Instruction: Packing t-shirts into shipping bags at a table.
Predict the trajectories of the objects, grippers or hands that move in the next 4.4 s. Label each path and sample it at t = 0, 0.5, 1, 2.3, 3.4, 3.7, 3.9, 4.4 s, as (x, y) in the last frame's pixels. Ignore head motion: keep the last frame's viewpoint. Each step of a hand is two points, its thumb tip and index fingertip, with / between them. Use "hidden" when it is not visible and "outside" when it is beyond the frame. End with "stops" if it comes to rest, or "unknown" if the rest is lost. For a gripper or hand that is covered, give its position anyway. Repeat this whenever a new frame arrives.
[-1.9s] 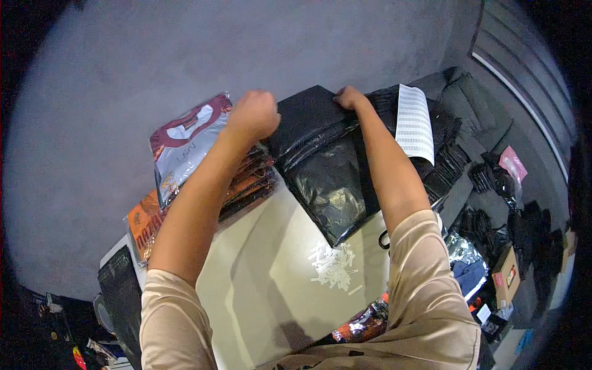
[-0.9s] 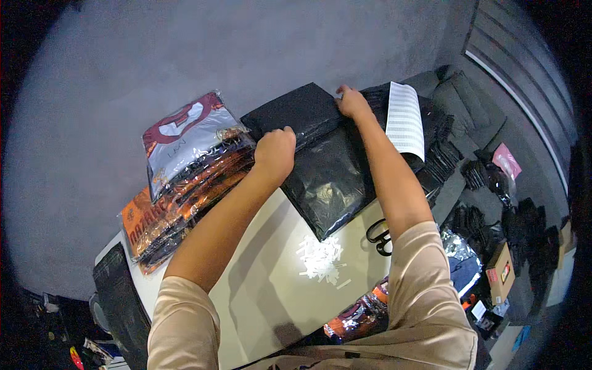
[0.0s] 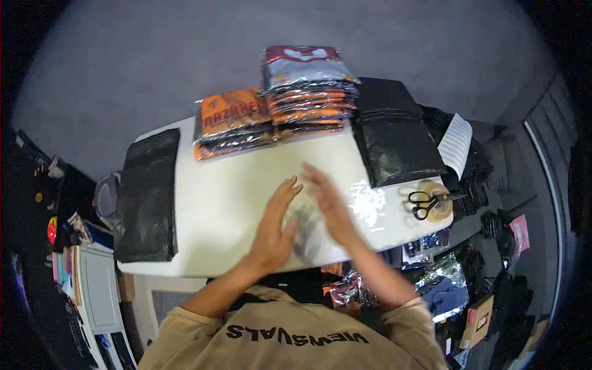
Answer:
black plastic mailer bag: (148, 196) (148, 196) (149, 203) (180, 207) (258, 208) (254, 211) (280, 202) (280, 202)
left hand: (308, 221)/(312, 195) (166, 242)/(165, 234) (171, 261)/(166, 246) (229, 226)/(231, 217) (255, 220)/(245, 193) (240, 225)/(230, 198) (237, 230)/(228, 203) (236, 229)/(231, 208)
right hand: (314, 199)/(306, 169) (194, 271)/(189, 258) (184, 258)/(177, 247) (246, 226)/(250, 196) (282, 202)/(286, 175) (274, 204)/(278, 179) (255, 215)/(255, 190) (236, 186)/(234, 166)

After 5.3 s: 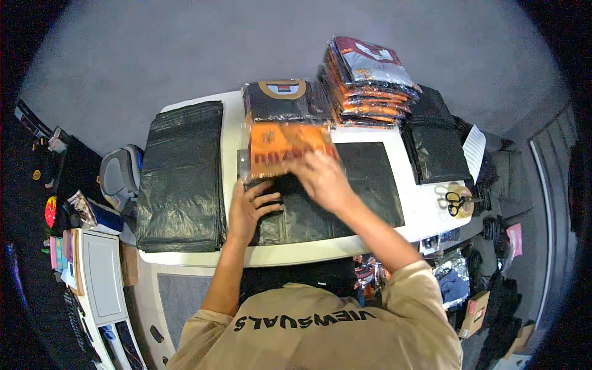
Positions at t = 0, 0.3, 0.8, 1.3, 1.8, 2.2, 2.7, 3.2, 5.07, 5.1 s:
orange t-shirt in clear wrap: (290, 150) (288, 193) (286, 199) (286, 199) (286, 199) (286, 199) (286, 199) (288, 200) (208, 213) (205, 209)
left hand: (241, 182)/(255, 174) (258, 214)/(240, 192) (307, 200)/(300, 175) (321, 210)/(300, 172) (315, 209)/(296, 169) (308, 206)/(290, 169) (293, 200)/(275, 170) (265, 205)/(257, 186) (173, 218)/(167, 208) (166, 216)/(159, 205)
right hand: (300, 176)/(289, 166) (295, 229)/(280, 219) (304, 190)/(300, 168) (300, 197)/(306, 167) (297, 195)/(305, 167) (298, 193)/(306, 166) (299, 194)/(306, 165) (324, 190)/(330, 172) (241, 171)/(248, 174) (233, 165)/(240, 167)

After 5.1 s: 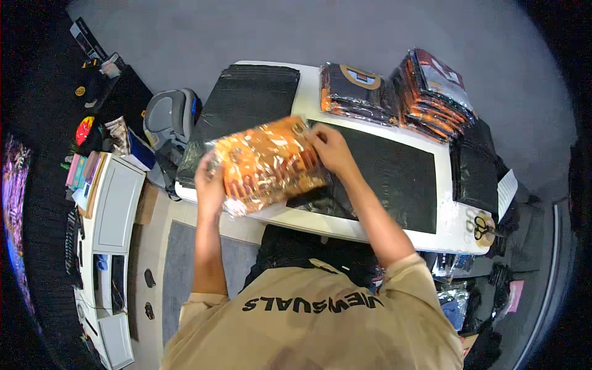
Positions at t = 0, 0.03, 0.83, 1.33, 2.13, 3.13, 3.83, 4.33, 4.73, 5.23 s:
orange t-shirt in clear wrap: (265, 164) (263, 159) (246, 153) (246, 153) (246, 153) (246, 153) (257, 157) (265, 135) (278, 161) (288, 160)
left hand: (224, 161)/(219, 150) (218, 157)/(212, 145) (311, 173)/(317, 160) (307, 177)/(312, 161) (313, 178)/(317, 159) (233, 138)/(228, 132) (243, 137)/(248, 131) (243, 114)/(244, 113) (260, 135)/(260, 135) (275, 133)/(273, 135)
right hand: (307, 135)/(311, 141) (301, 128)/(306, 133) (315, 179)/(328, 151) (327, 173)/(327, 152) (340, 170)/(334, 153) (321, 170)/(326, 153) stops

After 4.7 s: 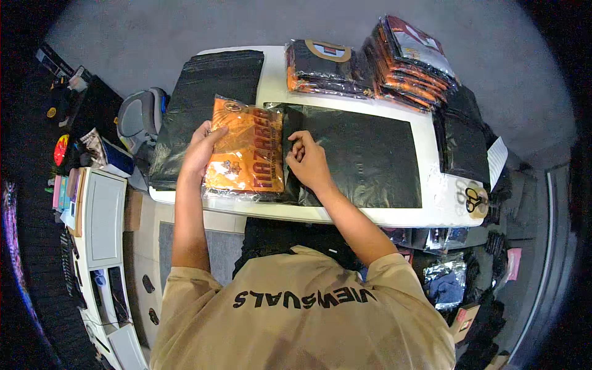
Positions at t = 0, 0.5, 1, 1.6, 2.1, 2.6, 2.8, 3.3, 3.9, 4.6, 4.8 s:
black plastic mailer bag: (342, 155) (343, 157) (342, 156) (344, 157) (348, 158) (339, 158) (336, 155) (334, 155) (309, 130) (319, 134) (321, 128)
orange t-shirt in clear wrap: (246, 150) (257, 148) (268, 150) (278, 154) hidden hidden hidden hidden hidden hidden hidden
left hand: (226, 125)/(226, 125) (241, 120)/(241, 123) (257, 125)/(257, 126) (278, 130)/(285, 122) (288, 116)/(299, 130) (265, 185)/(276, 199) (289, 200)/(305, 211) (299, 195)/(309, 204) (246, 115)/(246, 125) (261, 105)/(261, 104) (264, 97)/(264, 99)
right hand: (288, 156)/(292, 139) (290, 152)/(293, 137) (291, 151)/(294, 136) (285, 148)/(290, 135) (288, 147)/(291, 133) (315, 116)/(320, 111) (315, 103)/(319, 98) (300, 110)/(302, 108) (364, 83)/(364, 86) (376, 106)/(372, 104) (375, 102)/(371, 104)

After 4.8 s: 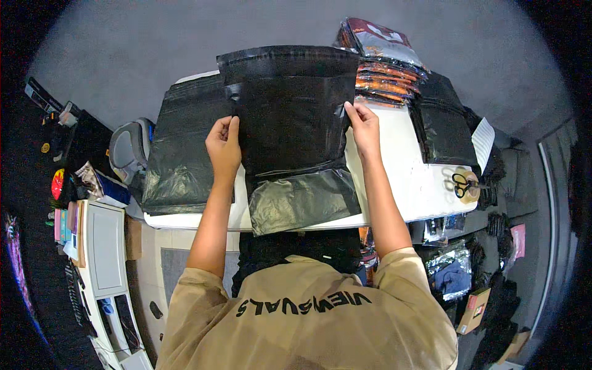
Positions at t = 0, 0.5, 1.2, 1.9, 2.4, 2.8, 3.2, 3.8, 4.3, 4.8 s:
black plastic mailer bag: (294, 139) (300, 105) (305, 150) (299, 151) (294, 147) (297, 144) (296, 146) (297, 147) (298, 148) (294, 143)
left hand: (236, 118)/(237, 119) (217, 89)/(222, 95) (185, 91)/(193, 92) (253, 102)/(253, 108) (241, 105)/(238, 102) (267, 167)/(262, 152) (250, 175)/(244, 163) (246, 162)/(241, 156) (250, 154)/(247, 151) (324, 186)/(314, 151)
right hand: (343, 105)/(340, 107) (376, 82)/(370, 85) (422, 92)/(411, 92) (345, 98)/(348, 101) (334, 100)/(345, 96) (346, 158)/(357, 149) (340, 166)/(343, 172) (344, 156)/(348, 164) (346, 154)/(352, 153) (314, 170)/(321, 145)

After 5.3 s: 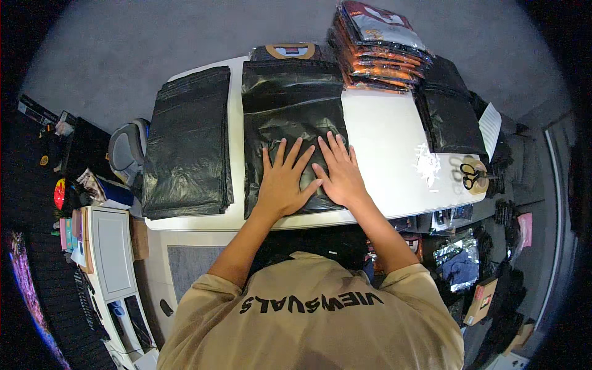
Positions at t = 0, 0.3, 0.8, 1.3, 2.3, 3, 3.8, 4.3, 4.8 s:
left hand: (320, 181)/(311, 147) (314, 181)/(305, 147) (297, 180)/(288, 148) (293, 179)/(280, 150) (280, 142)/(271, 122) (290, 146)/(283, 125) (302, 139)/(296, 116) (331, 198)/(327, 153) (340, 204)/(344, 168)

